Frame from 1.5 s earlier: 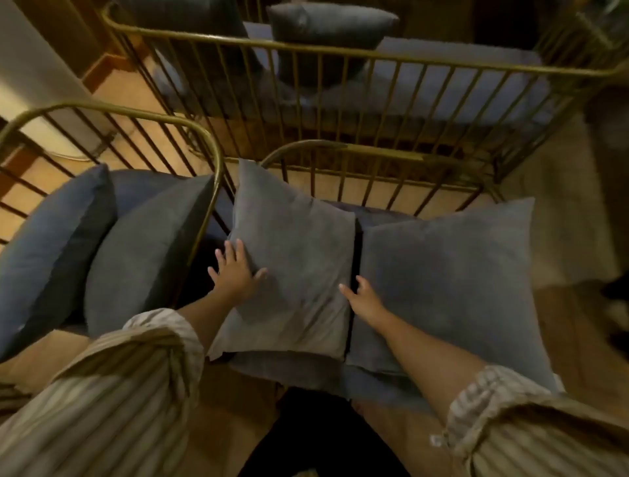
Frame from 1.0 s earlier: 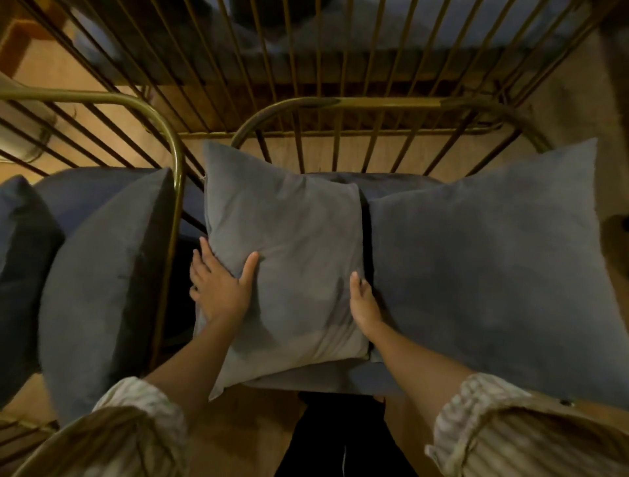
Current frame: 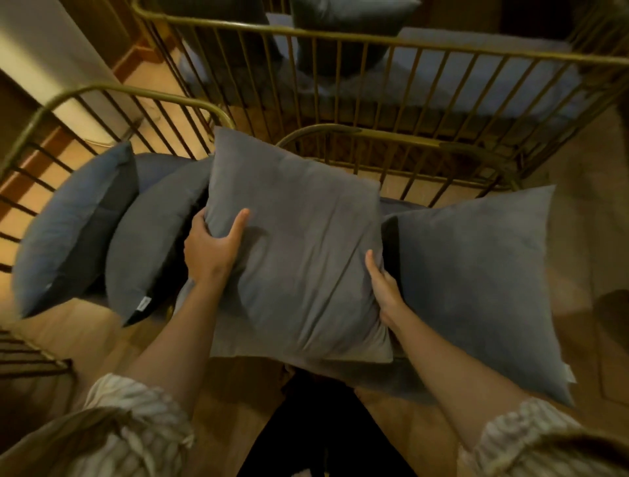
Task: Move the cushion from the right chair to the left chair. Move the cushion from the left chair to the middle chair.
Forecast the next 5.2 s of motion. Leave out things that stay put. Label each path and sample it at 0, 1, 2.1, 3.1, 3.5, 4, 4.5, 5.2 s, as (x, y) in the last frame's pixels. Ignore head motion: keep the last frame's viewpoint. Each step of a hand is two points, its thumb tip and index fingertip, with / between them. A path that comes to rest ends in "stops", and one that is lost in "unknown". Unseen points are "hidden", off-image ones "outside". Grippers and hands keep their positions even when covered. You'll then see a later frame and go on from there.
grey square cushion: (295, 254) (63, 189) (208, 239) stops
grey square cushion: (482, 285) (482, 285) (482, 285) (455, 283) (445, 279) (366, 278) (360, 302) (356, 305)
left hand: (244, 208)/(209, 205) outside (287, 196)/(284, 181) (377, 269)/(367, 284) (375, 264)/(383, 279) (311, 265)/(306, 274) (303, 284)/(293, 292) (306, 287)/(302, 285)
right hand: (365, 250)/(366, 258) (117, 169)/(168, 148) (382, 221)/(412, 216) (484, 275)/(545, 282) (495, 274)/(539, 280) (423, 283)/(450, 287) (406, 323)/(426, 320) (401, 323)/(427, 326)

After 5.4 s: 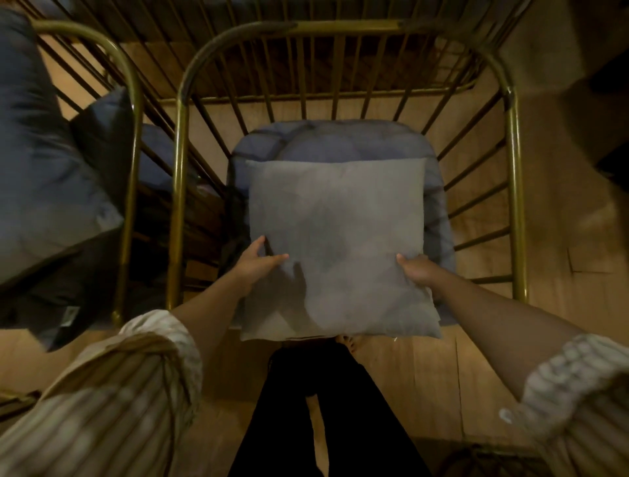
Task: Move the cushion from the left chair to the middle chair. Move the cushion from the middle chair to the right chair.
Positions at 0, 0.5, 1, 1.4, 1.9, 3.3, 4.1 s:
grey square cushion: (41, 172) (41, 172) outside outside (44, 59) (342, 68) (358, 64)
left hand: (289, 254)/(270, 239) (143, 116)/(114, 72) outside outside outside (286, 44)/(259, 63) (28, 132)/(16, 141)
right hand: (395, 253)/(414, 255) (235, 148)/(252, 158) outside/(13, 96) outside/(24, 96) outside (418, 39)/(433, 63) (209, 78)/(217, 81)

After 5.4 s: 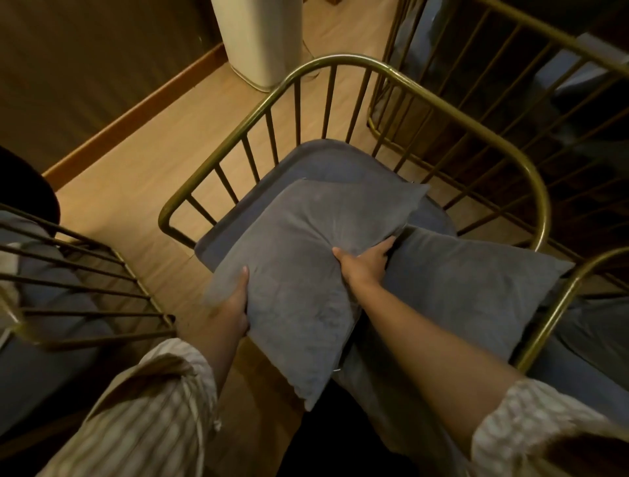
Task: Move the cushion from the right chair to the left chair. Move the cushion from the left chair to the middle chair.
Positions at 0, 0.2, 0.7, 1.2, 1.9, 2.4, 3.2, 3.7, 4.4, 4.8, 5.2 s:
blue-grey square cushion: (305, 270) (309, 271) (425, 280) (507, 384) (495, 363) outside outside outside stops
dark grey square cushion: (457, 300) (457, 300) (457, 300) (457, 300) (457, 300) (457, 300) (457, 300) (457, 300) (409, 319) stops
left hand: (247, 261)/(238, 303) (257, 266)/(237, 295) (295, 279)/(293, 277) (387, 376)/(325, 344) (594, 295)/(476, 253) outside/(612, 358) outside (534, 432)/(528, 368) (330, 292)/(309, 273) (331, 276)/(313, 288) (330, 248)/(327, 293)
right hand: (333, 248)/(395, 239) (350, 251)/(396, 235) (523, 285)/(570, 268) outside outside/(619, 421) outside outside outside (470, 328)/(513, 347) (470, 329)/(516, 348) (481, 335)/(502, 346)

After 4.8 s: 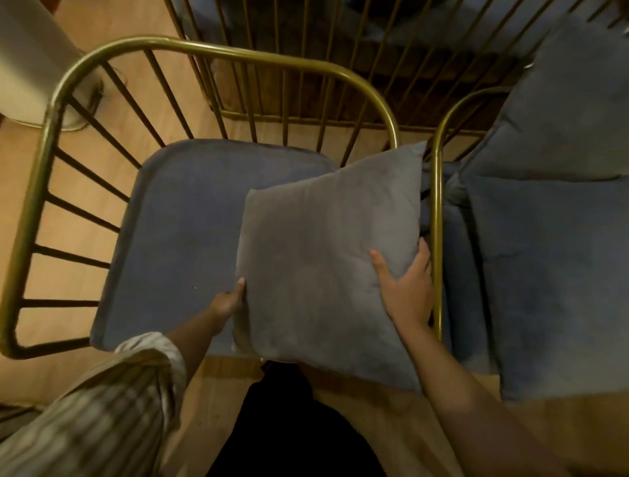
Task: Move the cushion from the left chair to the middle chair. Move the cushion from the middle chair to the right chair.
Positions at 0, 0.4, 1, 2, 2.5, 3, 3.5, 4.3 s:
blue-grey square cushion: (560, 285) (560, 285) (560, 285) (560, 285) (560, 285) (560, 285) (550, 284) (502, 193)
dark grey square cushion: (334, 266) (329, 271) (328, 269) (251, 270) (253, 246) stops
left hand: (245, 278)/(239, 298) (224, 254)/(252, 295) (246, 257)/(251, 275) (189, 282)/(148, 276) (319, 220)/(280, 194) (524, 247)/(482, 218) (553, 242)/(477, 253) (556, 74)/(439, 95)
right hand: (374, 249)/(421, 238) (385, 249)/(409, 244) (367, 248)/(400, 238) (284, 311)/(329, 265) (399, 241)/(421, 219) outside outside outside

